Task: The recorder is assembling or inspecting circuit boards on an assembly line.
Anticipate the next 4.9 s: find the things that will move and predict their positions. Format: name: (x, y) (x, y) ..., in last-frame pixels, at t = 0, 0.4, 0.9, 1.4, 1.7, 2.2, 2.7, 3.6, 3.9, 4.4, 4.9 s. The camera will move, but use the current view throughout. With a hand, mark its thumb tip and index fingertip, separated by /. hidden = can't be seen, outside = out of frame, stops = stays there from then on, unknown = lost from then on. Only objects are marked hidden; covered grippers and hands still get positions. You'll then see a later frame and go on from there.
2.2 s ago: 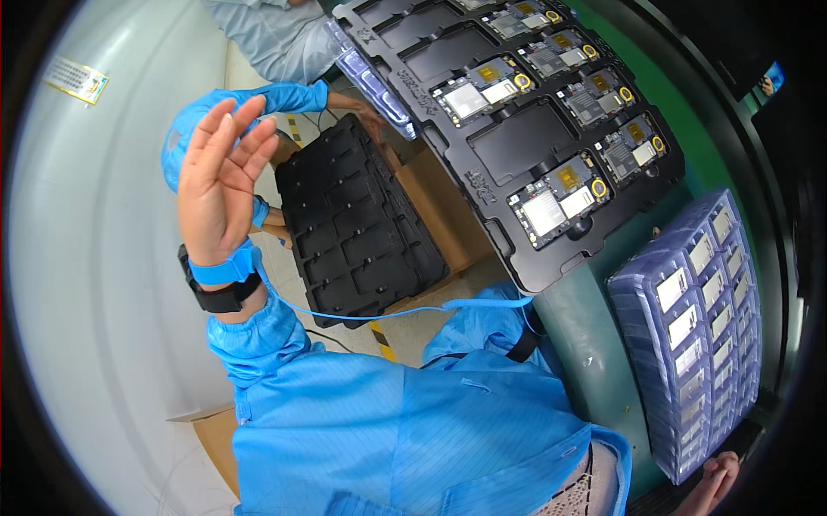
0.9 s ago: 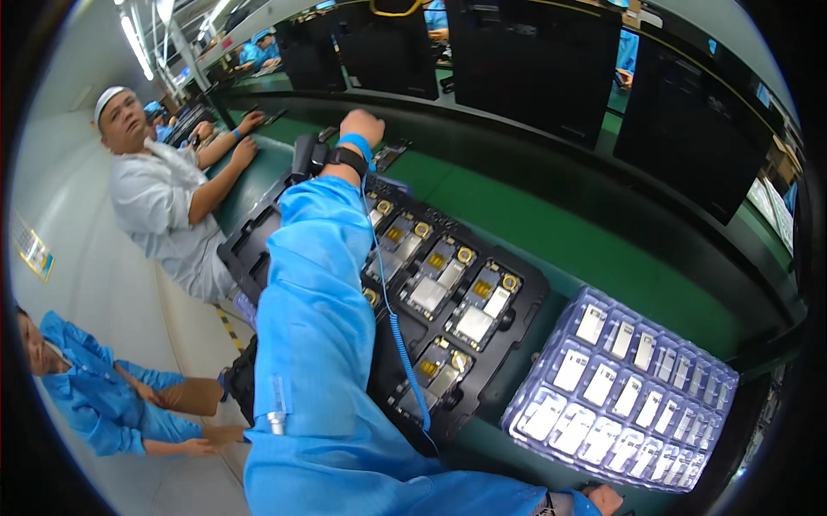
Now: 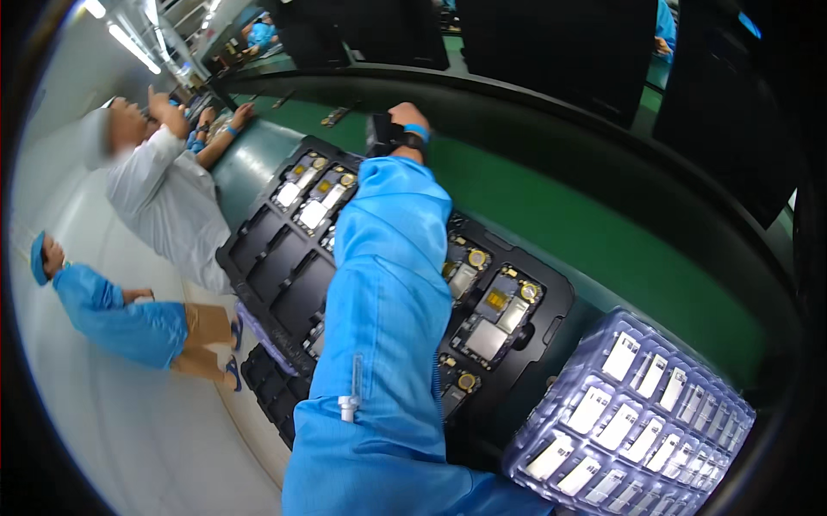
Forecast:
circuit board with yellow coin cell: (421, 90) (448, 41) (554, 482) (555, 467) (602, 476) (634, 494) (633, 498) (633, 492) (640, 494) (637, 499) (635, 502)
small metal shield cover: hidden hidden hidden (661, 433) (668, 457) (674, 506) (643, 498) (641, 491) (633, 504) (630, 507) (632, 511)
left hand: (421, 117)/(405, 117) (415, 26)/(402, 24) (435, 452)/(457, 341) (483, 480)/(502, 419) (558, 479)/(577, 430) (605, 501)/(630, 466) unknown
right hand: (593, 508)/(600, 500) (590, 507)/(595, 501) outside (656, 444)/(674, 428) (668, 461)/(681, 451) (665, 515)/(683, 491) (653, 502)/(661, 488) (650, 493)/(659, 481) (640, 506)/(654, 496) (637, 507)/(656, 502) (637, 509)/(676, 502)

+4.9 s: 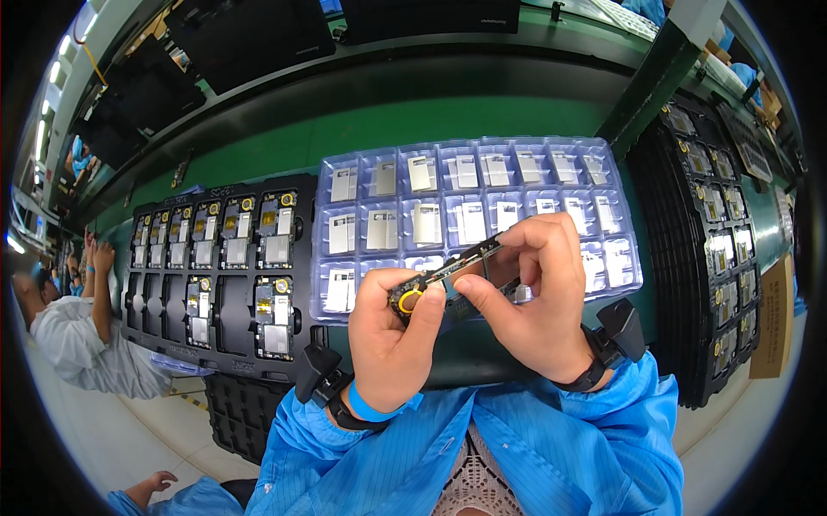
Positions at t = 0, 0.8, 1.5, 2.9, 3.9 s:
circuit board with yellow coin cell: (455, 273) (458, 273) (458, 283) (468, 279) (476, 268)
small metal shield cover: (455, 281) (452, 285) (455, 289) (461, 272) (468, 266)
left hand: (435, 291)/(421, 279) (432, 290)/(418, 277) (435, 294)/(419, 284) (436, 274)/(424, 258) (448, 286)/(427, 257)
right hand: (474, 280)/(507, 241) (490, 289)/(495, 266) (483, 284)/(499, 272) (492, 255)/(487, 235) (522, 260)/(538, 197)

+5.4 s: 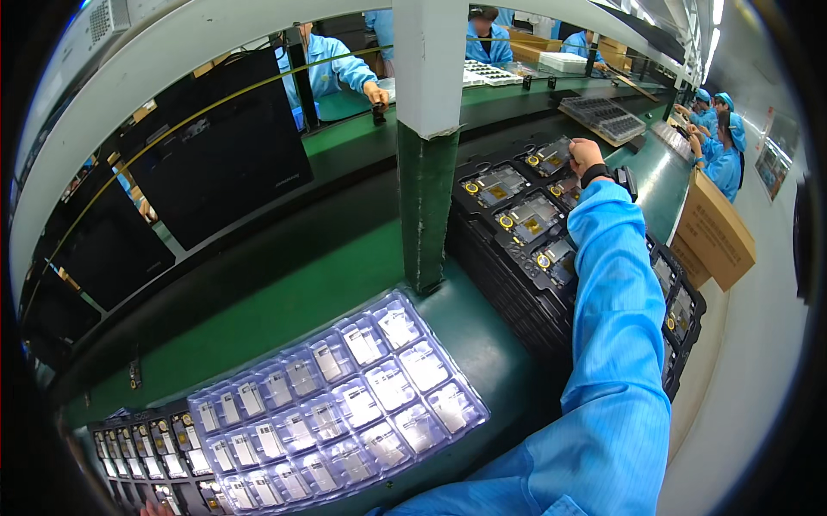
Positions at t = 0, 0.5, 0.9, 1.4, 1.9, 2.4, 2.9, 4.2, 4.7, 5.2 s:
circuit board with yellow coin cell: (552, 157) (541, 161) (536, 159) (524, 151) (530, 162) (540, 184) (568, 250) (568, 250) hidden hidden
black plastic tray of circuit boards: (152, 480) (152, 480) (152, 480) (152, 480) (152, 480) (163, 480) (175, 489) (179, 503) (626, 435) (682, 314)
right hand: (568, 140)/(565, 137) (558, 150)/(564, 148) (547, 150)/(558, 152) (530, 152)/(547, 149) (378, 434)/(384, 382) outside outside/(248, 512) outside unknown

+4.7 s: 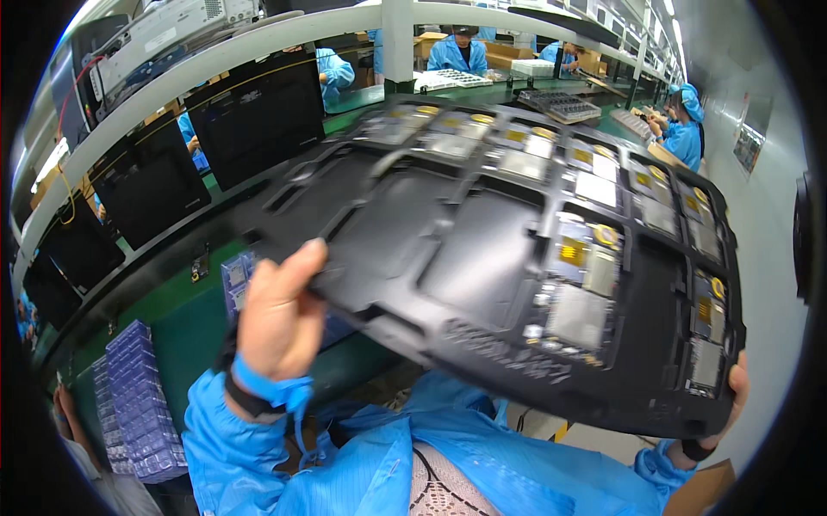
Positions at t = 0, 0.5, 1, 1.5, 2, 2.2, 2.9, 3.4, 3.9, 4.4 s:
black plastic tray of circuit boards: (530, 206) (595, 188) (533, 162) (525, 170) stops
circuit board with yellow coin cell: (199, 264) (199, 264) (199, 264) (199, 264) (199, 264) (199, 264) (199, 264) (232, 239) (160, 216) (191, 266)
left hand: (313, 247)/(320, 233) (496, 140)/(491, 138) (447, 140)/(447, 137) (455, 138)/(449, 133) (286, 174)/(289, 148) (159, 225)/(171, 203) (189, 262)/(187, 259) (238, 253)/(224, 257) (139, 253)/(149, 243) (194, 311)/(189, 294)
right hand: (738, 365)/(726, 328) (723, 324)/(717, 300) (615, 244)/(615, 226) (604, 247)/(619, 243) (562, 247)/(570, 223) (562, 248)/(568, 223) (594, 230)/(598, 213) (405, 198)/(402, 181) (334, 267)/(329, 258) (292, 279)/(287, 262)

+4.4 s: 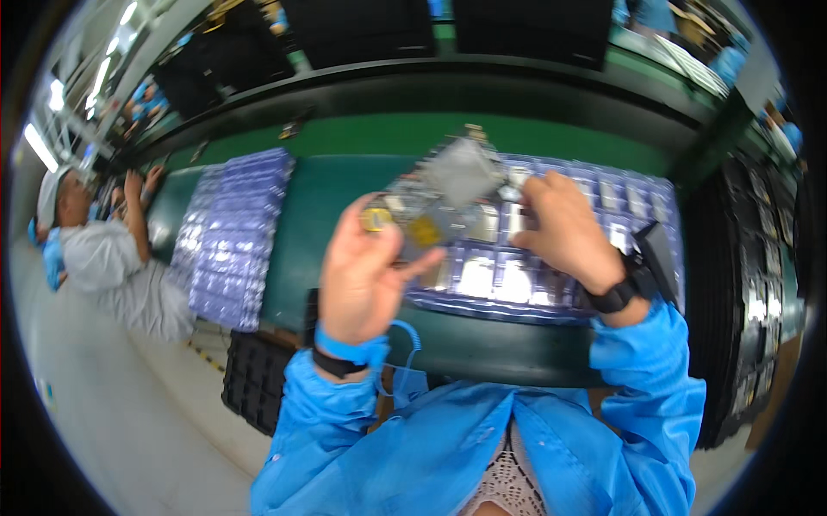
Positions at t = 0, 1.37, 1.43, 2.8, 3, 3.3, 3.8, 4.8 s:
circuit board with yellow coin cell: (433, 196) (562, 271) (563, 271) (557, 277) (560, 277) (561, 277) (562, 277) (569, 267)
small metal shield cover: (513, 191) (567, 264) (568, 264) (568, 266) (569, 268) (569, 267) (573, 268) (567, 273)
left hand: (386, 225)/(385, 190) (541, 283)/(542, 243) (543, 284)/(543, 244) unknown
right hand: (524, 232)/(533, 210) (584, 261)/(585, 253) (582, 262)/(584, 254) (584, 261)/(584, 256) (584, 262)/(584, 256) (584, 263)/(586, 257) (588, 263)/(590, 259) (582, 270)/(587, 265)

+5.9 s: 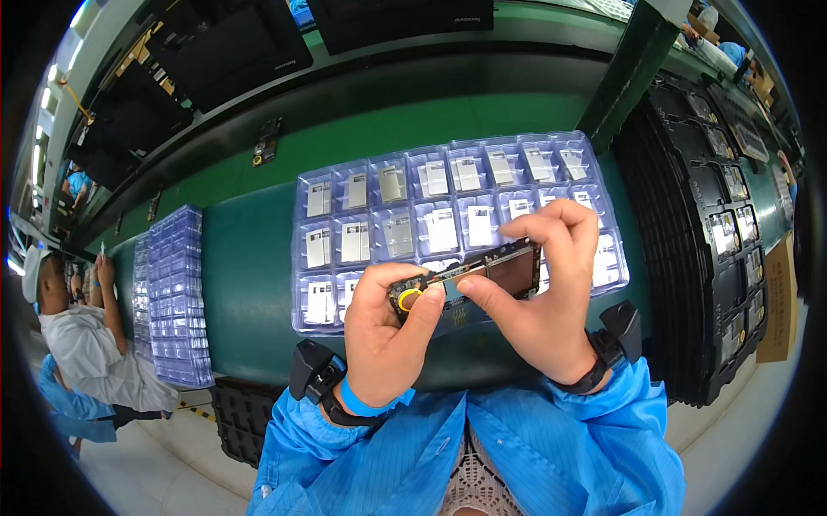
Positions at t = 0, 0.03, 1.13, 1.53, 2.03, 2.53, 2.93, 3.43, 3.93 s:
circuit board with yellow coin cell: (465, 281) (465, 281) (461, 281) (461, 279) (468, 275) (468, 275) (429, 272) (701, 268) (726, 281)
small metal shield cover: (455, 288) (455, 287) (455, 282) (454, 282) (459, 276) (459, 275) (424, 272) (693, 256) (720, 273)
left hand: (437, 294)/(421, 274) (437, 294)/(422, 273) (437, 287)/(420, 264) (434, 289)/(422, 265) (440, 280)/(425, 254) (448, 286)/(428, 255) (408, 278)/(391, 258) (262, 256)/(268, 206) (251, 143)/(253, 139)
right hand: (482, 271)/(507, 238) (484, 266)/(510, 234) (468, 289)/(489, 255) (471, 276)/(487, 253) (480, 271)/(496, 246) (481, 270)/(496, 243) (453, 275)/(465, 238) (741, 269)/(743, 226) (746, 277)/(745, 267)

